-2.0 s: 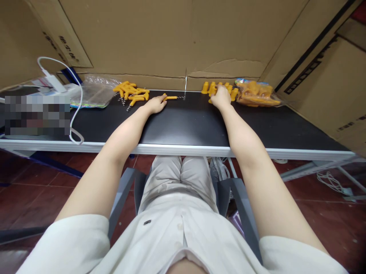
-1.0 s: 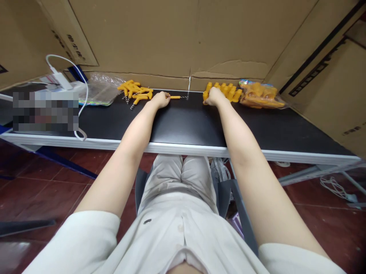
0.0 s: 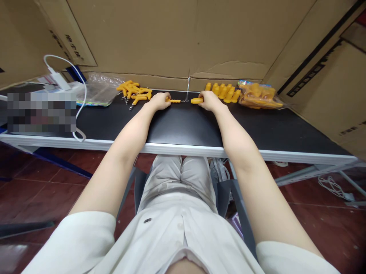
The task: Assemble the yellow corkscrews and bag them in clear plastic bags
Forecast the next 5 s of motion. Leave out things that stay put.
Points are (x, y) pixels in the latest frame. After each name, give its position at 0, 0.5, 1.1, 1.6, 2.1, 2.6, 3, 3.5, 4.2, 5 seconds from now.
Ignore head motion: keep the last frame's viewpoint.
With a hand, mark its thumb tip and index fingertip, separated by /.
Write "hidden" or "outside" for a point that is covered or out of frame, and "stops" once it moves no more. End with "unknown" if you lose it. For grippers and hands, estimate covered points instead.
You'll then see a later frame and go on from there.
yellow T-handle corkscrew: (174, 100) (176, 100) (178, 98) (178, 97) stops
yellow plastic corkscrew sleeve: (197, 100) (195, 100) (192, 99) (191, 98) (194, 95) (192, 95) stops
left hand: (168, 103)/(170, 100) (171, 101)/(173, 97) (172, 103)/(175, 97) (172, 101)/(175, 94) (174, 101)/(177, 93) (173, 100)/(176, 93) (174, 99)/(177, 91) stops
right hand: (201, 105)/(197, 100) (198, 104)/(194, 99) (193, 105)/(191, 98) (188, 102)/(193, 96) (194, 85)/(196, 98) (191, 94)/(197, 95) (193, 81)/(194, 97) (196, 77)/(193, 97) (192, 93)/(194, 92) (191, 89)/(196, 95)

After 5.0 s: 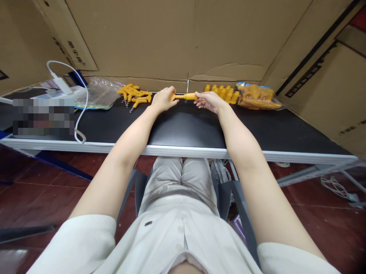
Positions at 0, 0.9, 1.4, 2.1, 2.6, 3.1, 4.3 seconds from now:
yellow T-handle corkscrew: (178, 97) (179, 94) (198, 92) (196, 95) stops
yellow plastic corkscrew sleeve: (190, 96) (192, 94) (203, 95) (197, 101) stops
yellow T-handle corkscrew: hidden hidden (142, 96) (157, 104) (158, 104) (163, 87) (175, 98)
yellow plastic corkscrew sleeve: (207, 88) (207, 88) (207, 88) (207, 88) (206, 90) (206, 94) (209, 105)
left hand: (176, 102)/(175, 94) (178, 103)/(178, 86) (148, 105)/(142, 94) (157, 107)/(155, 100) (153, 107)/(152, 100) (160, 94)/(162, 82) (170, 102)/(172, 95)
right hand: (190, 91)/(195, 97) (192, 88)/(195, 93) (200, 98)/(199, 88) (196, 105)/(194, 97) (207, 91)/(204, 84) (204, 91)/(202, 87) (208, 107)/(211, 104)

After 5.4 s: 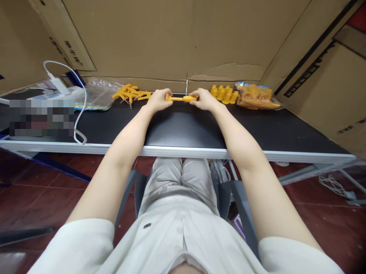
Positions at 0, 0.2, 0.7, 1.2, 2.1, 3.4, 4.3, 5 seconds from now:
right hand: (186, 105)/(187, 97) (188, 104)/(186, 98) (188, 104)/(188, 96) (186, 103)/(188, 97) (186, 94)/(194, 95) (187, 98)/(193, 94) (187, 84)/(193, 99) (188, 98)/(192, 93)

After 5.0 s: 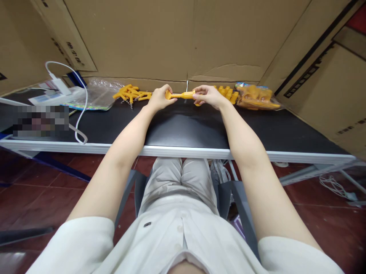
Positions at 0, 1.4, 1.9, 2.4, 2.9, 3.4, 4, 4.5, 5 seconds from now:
right hand: (188, 98)/(193, 93) (188, 101)/(189, 99) (188, 96)/(187, 93) (189, 100)/(187, 97) (187, 99)/(186, 94) (189, 100)/(188, 99) (189, 100)/(188, 94) (188, 101)/(188, 97) (185, 102)/(187, 94)

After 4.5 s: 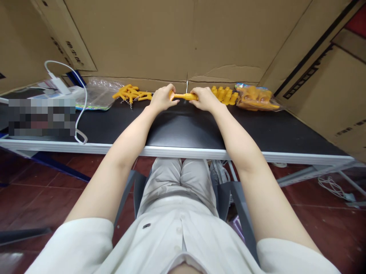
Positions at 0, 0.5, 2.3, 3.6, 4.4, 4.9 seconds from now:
yellow T-handle corkscrew: (177, 96) (176, 96) (190, 92) stops
yellow T-handle corkscrew: hidden hidden (138, 97) (170, 100) (170, 105) (173, 106)
left hand: (178, 102)/(176, 93) (176, 101)/(175, 92) (148, 92)/(147, 99) (168, 101)/(167, 92) (165, 108)/(174, 102) (167, 106)/(171, 103)
right hand: (188, 101)/(187, 97) (185, 103)/(187, 94) (199, 99)/(196, 88) (205, 94)/(206, 86) (222, 89)/(220, 86) (209, 92)/(211, 90)

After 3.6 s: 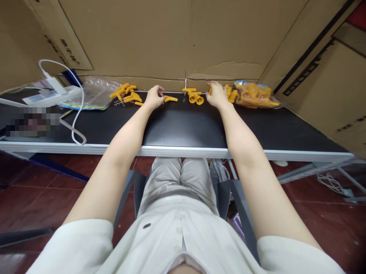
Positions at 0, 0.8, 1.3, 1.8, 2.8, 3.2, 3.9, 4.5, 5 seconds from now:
yellow T-handle corkscrew: (168, 99) (168, 104) (171, 104) (175, 105) (176, 102) (177, 100) (176, 98) stops
yellow plastic corkscrew sleeve: hidden hidden (213, 98) (214, 102) (196, 100) (192, 98) (190, 98) (190, 97) (189, 94)
left hand: (167, 99)/(165, 90) (163, 107)/(172, 101) (166, 104)/(170, 101) (171, 109)/(170, 106) (170, 106)/(172, 102) (173, 104)/(174, 100) (171, 103)/(173, 96) stops
right hand: (204, 92)/(205, 84) (221, 87)/(219, 84) (209, 90)/(210, 87) (211, 93)/(214, 96) (199, 104)/(195, 97) (188, 104)/(188, 97) (187, 101)/(195, 97) (187, 85)/(191, 99) (190, 97)/(187, 92)

